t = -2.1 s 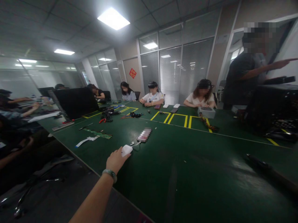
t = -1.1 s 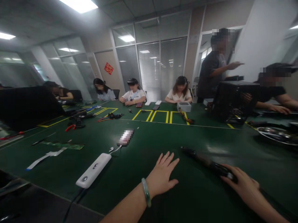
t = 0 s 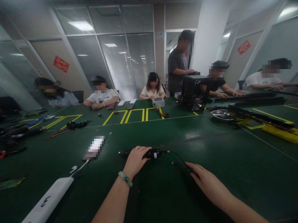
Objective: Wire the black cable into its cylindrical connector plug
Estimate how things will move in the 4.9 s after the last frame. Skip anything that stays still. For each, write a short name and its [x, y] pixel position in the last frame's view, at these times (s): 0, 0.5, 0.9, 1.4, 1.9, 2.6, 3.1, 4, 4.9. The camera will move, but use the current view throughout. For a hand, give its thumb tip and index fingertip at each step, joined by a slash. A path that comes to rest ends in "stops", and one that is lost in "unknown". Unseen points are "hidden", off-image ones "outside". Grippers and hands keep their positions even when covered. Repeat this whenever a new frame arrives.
small metal ring: [173, 163] [170, 160] [164, 146] [162, 144] [163, 146] [163, 146] [164, 146] hidden hidden
left hand: [150, 157]/[151, 149] [152, 157]/[149, 146] [159, 153]/[160, 148] [160, 150]/[160, 147] stops
right hand: [194, 175]/[186, 162] [171, 161]/[172, 161] [166, 149]/[167, 152] [164, 148]/[165, 150] [166, 149]/[167, 150] stops

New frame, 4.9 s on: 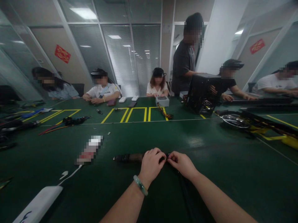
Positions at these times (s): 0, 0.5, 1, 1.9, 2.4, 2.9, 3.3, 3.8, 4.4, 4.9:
black cylindrical connector with cable: [141, 158] [141, 158] [140, 157] [141, 158] [141, 158] [141, 158] [141, 158] [142, 160] [150, 168] [149, 164]
left hand: [164, 160]/[165, 158] [163, 159]/[166, 158] [163, 159]/[165, 156] [163, 159]/[165, 157] [163, 160]/[165, 158] [164, 159]/[166, 158] [164, 159]/[166, 158] [165, 161]/[168, 160] [177, 171]/[179, 170] [175, 169]/[176, 167]
right hand: [169, 160]/[170, 160] [169, 160]/[168, 161] [168, 160]/[168, 160] [168, 158]/[169, 160] [168, 159]/[169, 161] [170, 160]/[168, 161] [170, 160]/[169, 161] [171, 161]/[170, 162] [182, 170]/[181, 171] [178, 167]/[178, 168]

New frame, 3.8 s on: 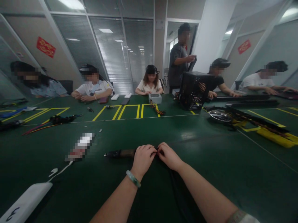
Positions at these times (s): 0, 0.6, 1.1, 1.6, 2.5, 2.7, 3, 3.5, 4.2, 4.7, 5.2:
black cylindrical connector with cable: [132, 154] [140, 160] [139, 157] [137, 165] stops
left hand: [155, 153]/[157, 152] [165, 161]/[167, 160] [163, 160]/[165, 158] [163, 165]/[163, 163] stops
right hand: [160, 154]/[159, 154] [169, 161]/[169, 161] [167, 158]/[167, 159] [165, 163]/[166, 164] stops

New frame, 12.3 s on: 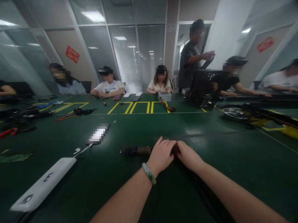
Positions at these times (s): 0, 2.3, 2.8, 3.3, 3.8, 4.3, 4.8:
black cylindrical connector with cable: [149, 151] hidden hidden hidden [145, 142] [142, 142] [143, 148]
small metal ring: hidden hidden hidden hidden [171, 168] [172, 164] [181, 143]
left hand: [174, 153]/[178, 143] [182, 161]/[183, 149] [182, 162]/[183, 149] [170, 143]/[172, 133] [159, 138]/[161, 133] [162, 142]/[164, 140] [164, 160]/[164, 153]

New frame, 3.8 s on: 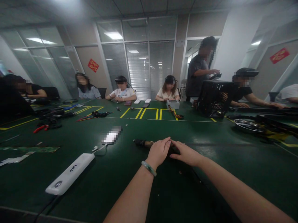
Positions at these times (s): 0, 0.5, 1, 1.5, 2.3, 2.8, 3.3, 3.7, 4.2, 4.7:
black cylindrical connector with cable: [156, 146] [153, 145] [154, 151] [151, 149] [152, 152] [152, 153] stops
small metal ring: [180, 173] [181, 169] [190, 150] hidden hidden hidden [178, 169] [180, 152] [181, 153] [181, 155]
left hand: [170, 142]/[171, 138] [172, 147]/[174, 145] [174, 164]/[174, 158] [173, 156]/[172, 148] [174, 155]/[175, 152] [174, 158]/[176, 155] [175, 157]/[176, 155] [176, 158]/[176, 155] [176, 157]/[176, 155] [177, 160]/[177, 158]
right hand: [171, 156]/[169, 143] [188, 178]/[186, 175] [192, 157]/[191, 151] [192, 165]/[189, 163] [190, 159]/[189, 159] [191, 165]/[192, 160] [185, 171]/[187, 172] [182, 155]/[183, 158] [184, 160]/[183, 160] [184, 160]/[184, 160]

